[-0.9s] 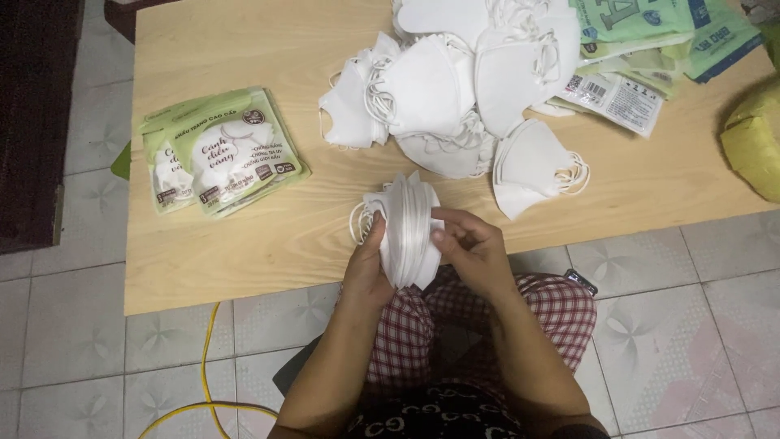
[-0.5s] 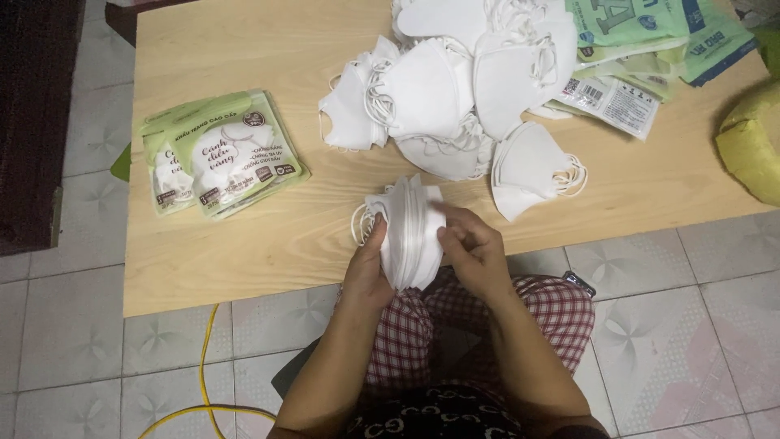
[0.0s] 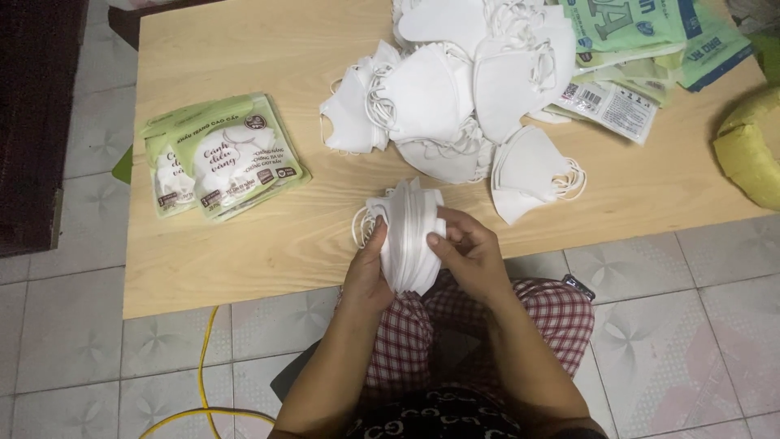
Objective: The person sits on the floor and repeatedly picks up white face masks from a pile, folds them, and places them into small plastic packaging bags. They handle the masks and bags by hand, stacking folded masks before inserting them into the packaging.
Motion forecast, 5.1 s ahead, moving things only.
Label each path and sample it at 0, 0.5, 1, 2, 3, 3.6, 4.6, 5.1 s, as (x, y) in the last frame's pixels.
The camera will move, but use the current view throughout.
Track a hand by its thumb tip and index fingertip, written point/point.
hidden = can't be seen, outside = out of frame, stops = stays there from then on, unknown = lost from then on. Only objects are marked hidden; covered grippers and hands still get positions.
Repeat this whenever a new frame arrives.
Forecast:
stack of white face masks: (407, 237) (407, 236) (406, 237) (407, 236) (406, 235) (408, 231) (403, 216) (406, 211)
left hand: (382, 216)/(403, 218) (380, 217)/(400, 219) (379, 218)/(398, 220) (380, 220)/(399, 223) (380, 219)/(399, 224) (378, 209)/(397, 216) (418, 234)/(391, 216) (416, 227)/(411, 220)
right hand: (435, 239)/(436, 208) (425, 239)/(428, 212) (435, 232)/(428, 209) (439, 231)/(440, 198) (418, 244)/(421, 211) (425, 240)/(440, 190) (477, 199)/(470, 177) (595, 78)/(595, 58)

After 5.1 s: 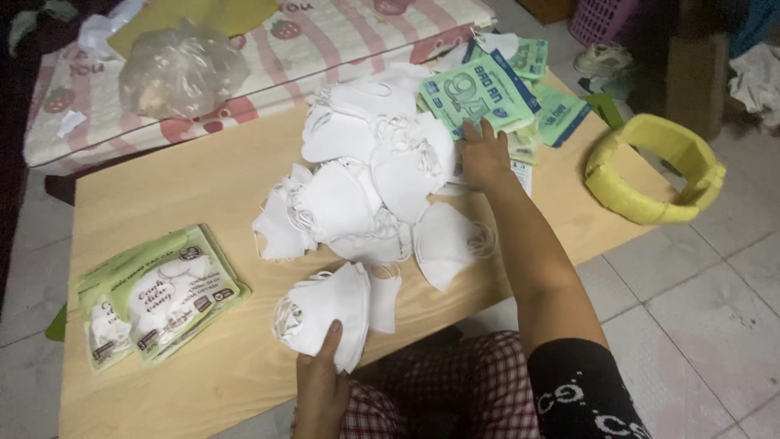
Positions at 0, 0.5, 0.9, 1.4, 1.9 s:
stack of white face masks: (327, 315) (327, 317) (320, 331) (156, 405) (282, 339)
green and blue 9A packaging bag: (478, 96) (482, 96) (484, 93) (311, 262) (229, 322)
left hand: (336, 329)/(336, 320) (336, 332)/(335, 320) (327, 346)/(329, 331) (196, 407)/(151, 398) (294, 370)/(276, 347)
right hand: (468, 163)/(464, 148) (474, 165)/(467, 146) (474, 150)/(471, 122) (277, 338)/(269, 308) (310, 336)/(308, 325)

